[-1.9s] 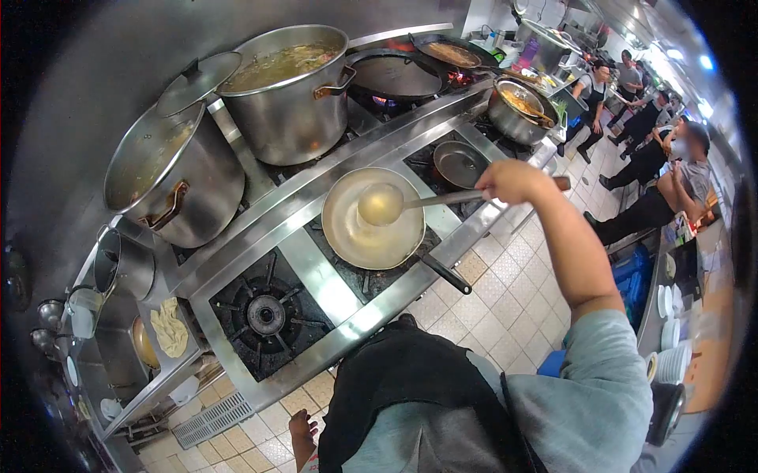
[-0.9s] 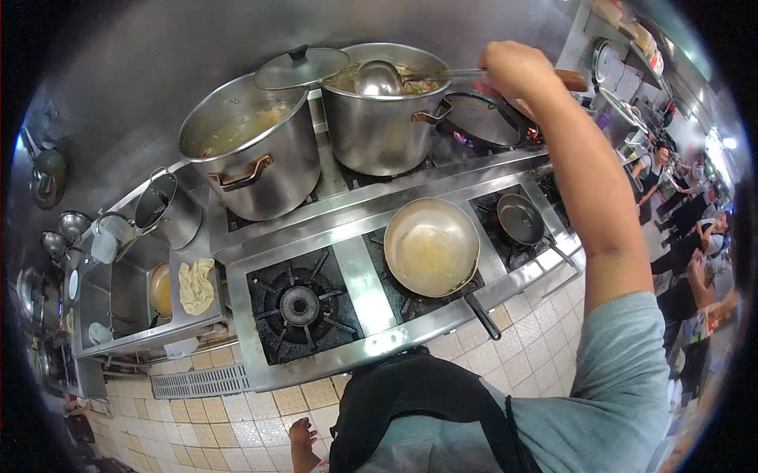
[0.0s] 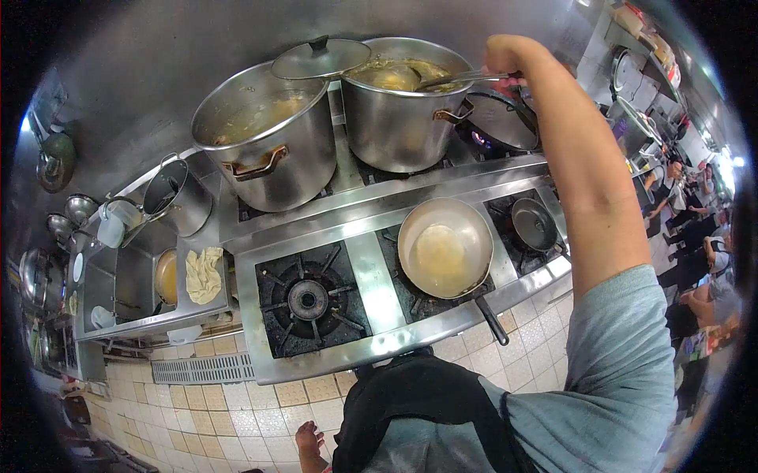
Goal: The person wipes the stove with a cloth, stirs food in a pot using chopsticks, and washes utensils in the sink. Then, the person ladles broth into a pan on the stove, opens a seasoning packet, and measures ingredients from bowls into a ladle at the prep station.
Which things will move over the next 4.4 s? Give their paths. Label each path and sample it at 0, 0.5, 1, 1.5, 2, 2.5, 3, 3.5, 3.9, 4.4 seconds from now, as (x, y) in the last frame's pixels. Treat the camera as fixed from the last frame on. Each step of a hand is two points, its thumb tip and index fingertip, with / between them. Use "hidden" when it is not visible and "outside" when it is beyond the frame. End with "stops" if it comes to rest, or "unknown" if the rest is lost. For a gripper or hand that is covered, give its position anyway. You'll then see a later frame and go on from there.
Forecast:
long steel ladle with wooden handle: (450, 79) (499, 62) (537, 204) (546, 269) (533, 273) (515, 286) (512, 293) stops
left hand: (315, 424)/(313, 420) (314, 430)/(310, 424) (359, 387)/(361, 381) (497, 322)/(498, 324) (475, 343)/(481, 347) (461, 350)/(453, 346) (450, 327)/(452, 328) (455, 340)/(447, 339) (429, 412)/(420, 404) (404, 416)/(387, 402)
right hand: (496, 76)/(500, 82) (572, 68)/(569, 70) (616, 208)/(609, 201) (572, 290)/(575, 277) (539, 308)/(539, 303) (526, 330)/(524, 325) outside outside unknown

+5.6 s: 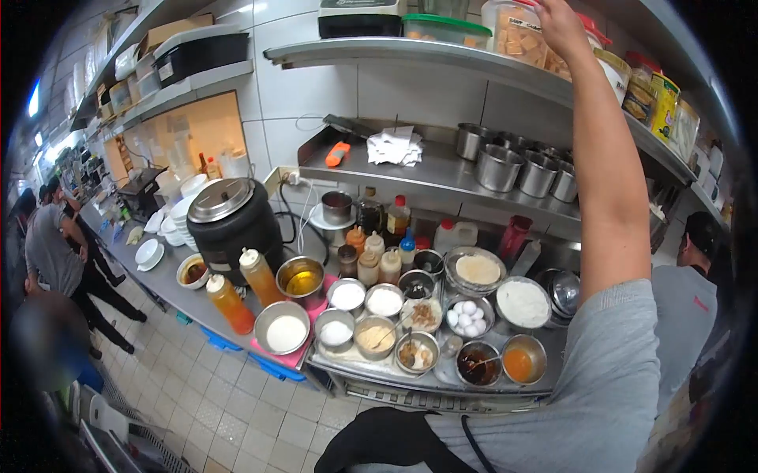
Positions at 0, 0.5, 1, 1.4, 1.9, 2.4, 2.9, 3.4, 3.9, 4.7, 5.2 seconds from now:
gold foil seasoning packet: hidden hidden hidden (224, 365) (185, 451) outside outside hidden hidden hidden outside
left hand: (314, 418)/(316, 421) (322, 425)/(319, 427) (299, 464)/(294, 466) (214, 381)/(226, 370) (175, 451)/(176, 444) outside outside unknown
right hand: (539, 2)/outside (526, 7)/(530, 5) (459, 6)/(460, 1) (233, 354)/(226, 353) (186, 443)/(182, 438) (149, 466)/(151, 466) outside unknown

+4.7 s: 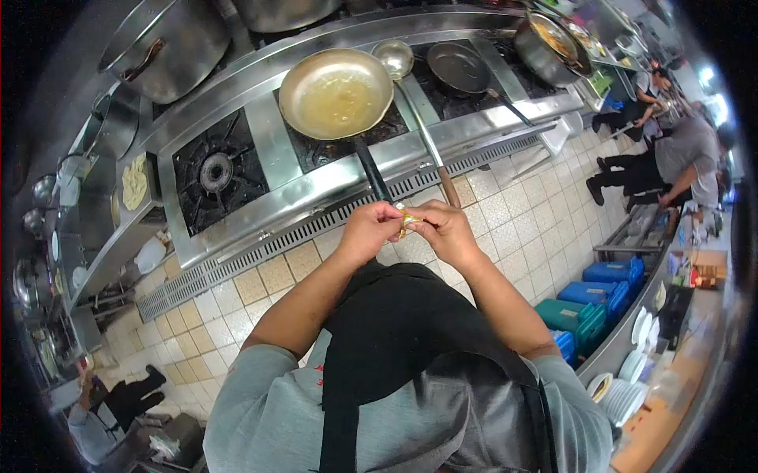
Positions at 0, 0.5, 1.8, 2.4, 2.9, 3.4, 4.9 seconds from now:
gold foil seasoning packet: (406, 221) (476, 332) hidden hidden hidden hidden hidden
squeeze bottle of dark sauce: outside outside outside outside outside outside (397, 184)
left hand: (401, 221)/(402, 219) (475, 326)/(471, 324) (404, 359)/(400, 352) (357, 370)/(352, 367) (316, 325)/(314, 322) (327, 365)/(325, 361) (268, 359)/(268, 356)
right hand: (414, 226)/(407, 210) (474, 334)/(482, 324) unknown

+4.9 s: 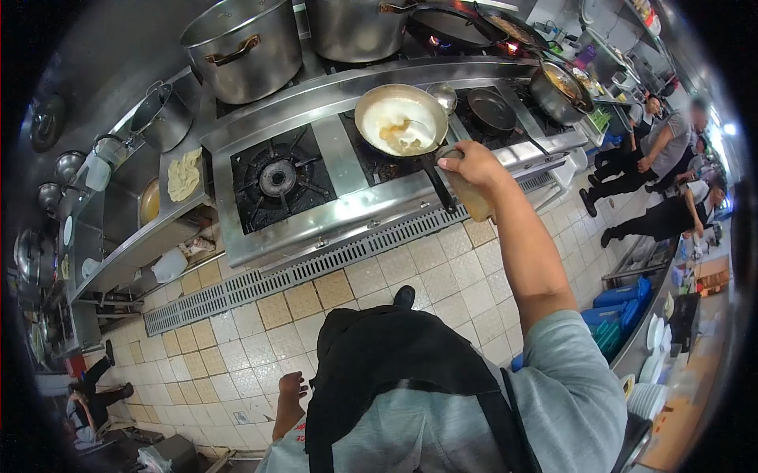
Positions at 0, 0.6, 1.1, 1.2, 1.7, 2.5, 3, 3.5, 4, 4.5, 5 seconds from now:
squeeze bottle of dark sauce: (465, 187) (522, 268) outside outside outside hidden hidden hidden hidden hidden hidden
left hand: (302, 373)/(302, 371) (300, 316)/(299, 318) (339, 264)/(338, 265) (352, 275)/(351, 275) (396, 337)/(391, 337) (431, 231)/(414, 227) (416, 206)/(408, 206) (422, 203)/(416, 209) (417, 205)/(408, 209) (422, 206)/(413, 211) (454, 213)/(446, 216)
right hand: (442, 163)/(455, 150) (525, 268)/(555, 256) outside outside outside (546, 425)/(547, 423) (511, 398)/(507, 398) (527, 378)/(525, 380) (525, 381)/(523, 380) (525, 379)/(523, 380) (578, 247)/(577, 245)

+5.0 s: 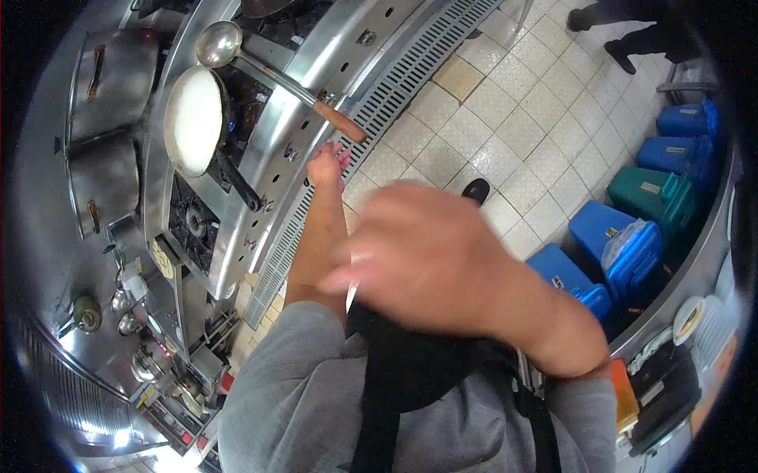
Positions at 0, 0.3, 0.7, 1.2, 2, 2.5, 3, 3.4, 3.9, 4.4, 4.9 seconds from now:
long steel ladle with wooden handle: (281, 80) (281, 80) (277, 79) (225, 85) (495, 279) (523, 436) (512, 436) (510, 438) (500, 441) (493, 451) (498, 449)
small metal spoon: hidden hidden hidden hidden hidden (501, 450) (504, 454) (503, 450) (507, 454) outside (532, 462)
left hand: (329, 141)/(330, 144) (321, 126)/(330, 123) (301, 103)/(329, 98) (267, 131)/(286, 131) (404, 356)/(431, 325) (472, 460)/(490, 442) (464, 463)/(482, 448) (465, 465)/(480, 450) (461, 467)/(477, 452) outside/(473, 459) outside/(474, 460)
right hand: (360, 281)/(370, 263) (225, 465)/(231, 446) (382, 282)/(405, 277) (532, 292)/(535, 297) (485, 389)/(484, 387) (493, 468)/(492, 464) (499, 467)/(503, 462) (495, 465)/(499, 460) (491, 472)/(496, 468) outside outside/(525, 470)

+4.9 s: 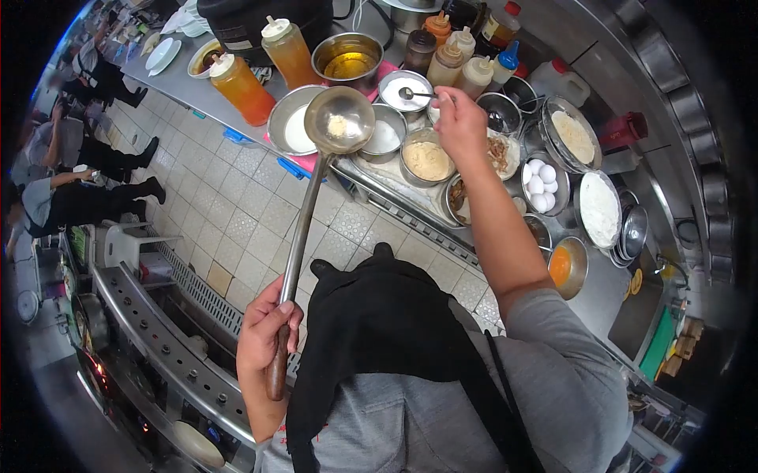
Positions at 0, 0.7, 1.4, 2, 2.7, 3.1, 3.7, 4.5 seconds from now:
long steel ladle with wooden handle: (303, 231) (296, 228) (308, 221) (298, 220) (286, 222) (280, 227) (291, 230) (197, 217)
small metal spoon: (419, 95) (405, 90) (409, 87) (407, 89) (382, 127) (382, 133) (382, 132) (309, 177)
left hand: (289, 304)/(296, 276) (287, 304)/(291, 275) (297, 291)/(302, 264) (289, 290)/(296, 264) (281, 290)/(287, 263) (275, 298)/(281, 271) (281, 297)/(292, 268) (247, 231)/(240, 210)
right hand: (443, 95)/(439, 93) (439, 85)/(431, 85) (426, 82)/(422, 81) (448, 86)/(439, 85) (402, 122)/(399, 119) (416, 122)/(407, 122) (428, 117)/(435, 110) (268, 265)/(260, 250)

